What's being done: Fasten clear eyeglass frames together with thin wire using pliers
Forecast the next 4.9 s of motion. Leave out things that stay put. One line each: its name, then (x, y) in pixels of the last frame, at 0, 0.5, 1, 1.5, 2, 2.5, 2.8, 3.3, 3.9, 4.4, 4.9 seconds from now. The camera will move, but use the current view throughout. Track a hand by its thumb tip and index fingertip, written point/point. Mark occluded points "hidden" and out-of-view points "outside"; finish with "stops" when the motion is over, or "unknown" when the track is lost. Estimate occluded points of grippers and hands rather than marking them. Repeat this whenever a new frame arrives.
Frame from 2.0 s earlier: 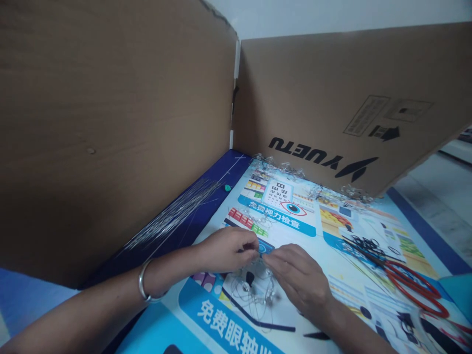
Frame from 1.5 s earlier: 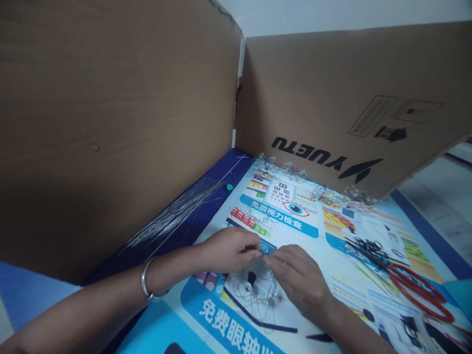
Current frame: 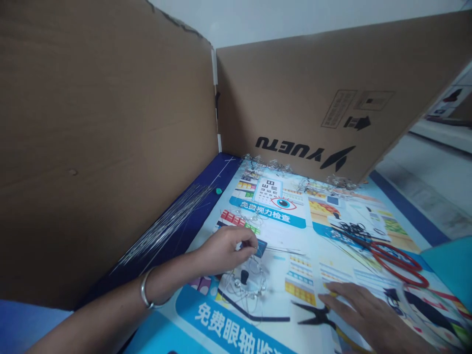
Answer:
needle-nose pliers: (322, 316) (326, 314) (326, 309) (321, 300) (276, 273) (268, 265) (266, 263) (265, 262) (264, 264) (262, 264) (262, 269)
left hand: (252, 249)/(255, 254) (252, 249)/(253, 254) (249, 248)/(253, 254) (250, 250)/(253, 256) (246, 250)/(247, 256) (243, 249)/(245, 256) (242, 249)/(245, 255) (241, 247)/(243, 252) (238, 249)/(242, 255) (238, 251)/(243, 255) (237, 259)/(241, 263)
right hand: (338, 334)/(322, 296) (345, 323)/(324, 310) (357, 329)/(329, 304) (318, 304)/(317, 302) (279, 278)/(280, 271) (276, 267)/(271, 254) (279, 264)/(269, 251) (280, 266)/(268, 250) (276, 266)/(266, 252) (275, 265)/(265, 252) (277, 267)/(264, 255)

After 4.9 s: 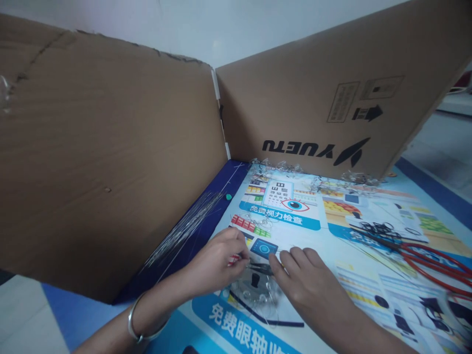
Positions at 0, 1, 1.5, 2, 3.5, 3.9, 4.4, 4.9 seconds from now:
needle-nose pliers: (269, 270) (266, 267) (265, 269) (265, 270) (266, 274) (266, 275) (266, 275) (274, 281)
left hand: (243, 260)/(248, 264) (244, 262)/(249, 271) (242, 264)/(250, 272) (243, 267)/(249, 274) stops
right hand: (285, 270)/(271, 257) (275, 272)/(269, 260) (281, 276)/(270, 262) (278, 274)/(270, 265) (277, 276)/(273, 271) (278, 274)/(273, 272) (279, 276)/(272, 271) (279, 277)/(282, 277)

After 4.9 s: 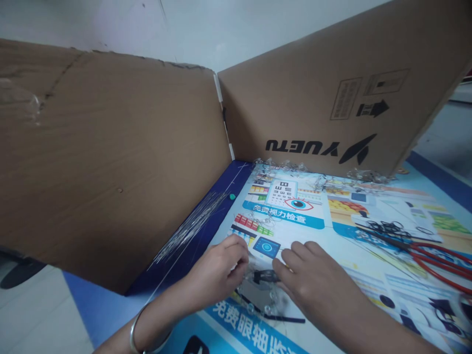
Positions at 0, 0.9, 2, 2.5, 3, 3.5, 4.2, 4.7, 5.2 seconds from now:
clear frame piece with thin wire: (257, 290) (260, 293) (267, 291) (268, 293) (269, 294) (269, 294) (268, 294) (268, 293) (263, 290)
needle-nose pliers: (274, 276) (272, 272) (278, 269) (278, 270) (277, 272) (276, 273) (277, 274) (276, 272) (283, 280)
left hand: (240, 263)/(249, 269) (248, 271)/(253, 276) (255, 265)/(258, 273) (253, 266)/(263, 273) (257, 270)/(262, 276) (258, 272)/(262, 278) (258, 272)/(261, 277) (257, 271)/(258, 277) (249, 266)/(252, 270)
right hand: (279, 273)/(282, 273) (279, 266)/(277, 267) (287, 267)/(288, 270) (285, 264)/(289, 269) (285, 267)/(287, 270) (285, 270)/(288, 275) (290, 273)/(289, 278) (286, 270)/(287, 271) (293, 277)/(297, 280)

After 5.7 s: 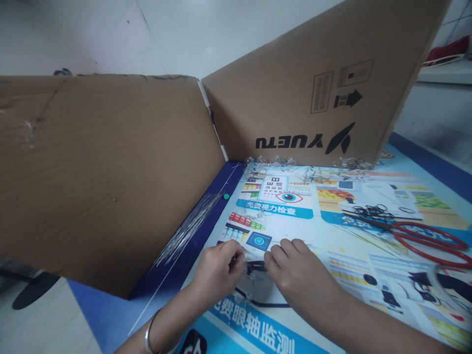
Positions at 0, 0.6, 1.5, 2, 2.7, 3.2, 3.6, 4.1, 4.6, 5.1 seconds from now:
needle-nose pliers: (264, 265) (258, 264) (259, 264) (254, 265) stops
right hand: (275, 265)/(271, 263) (270, 266)/(266, 263) (271, 264)/(267, 263) (261, 269)/(262, 265) (255, 264)/(259, 266) (258, 264)/(262, 264) stops

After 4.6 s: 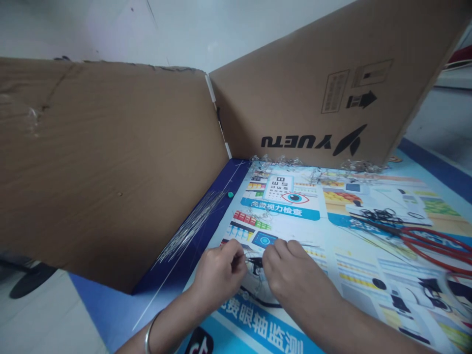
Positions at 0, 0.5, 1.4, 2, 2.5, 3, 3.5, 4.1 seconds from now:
left hand: (235, 261)/(240, 264) (236, 261)/(241, 264) (239, 262)/(244, 269) (238, 261)/(242, 267) (240, 263)/(243, 270) (240, 264)/(245, 273) (241, 265)/(246, 274) (237, 262)/(240, 268)

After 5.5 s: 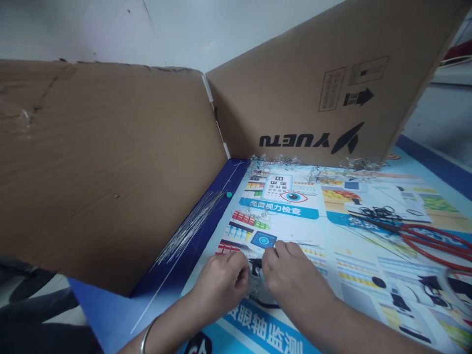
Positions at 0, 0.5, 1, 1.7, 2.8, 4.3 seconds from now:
left hand: (237, 269)/(243, 275) (233, 265)/(238, 268) (232, 262)/(236, 266) (242, 263)/(249, 263) (239, 259)/(246, 264) (236, 252)/(242, 257)
right hand: (269, 264)/(271, 268) (267, 265)/(267, 265) (266, 265)/(266, 264) (269, 264)/(267, 264) (265, 264)/(267, 264) (259, 263)/(261, 262)

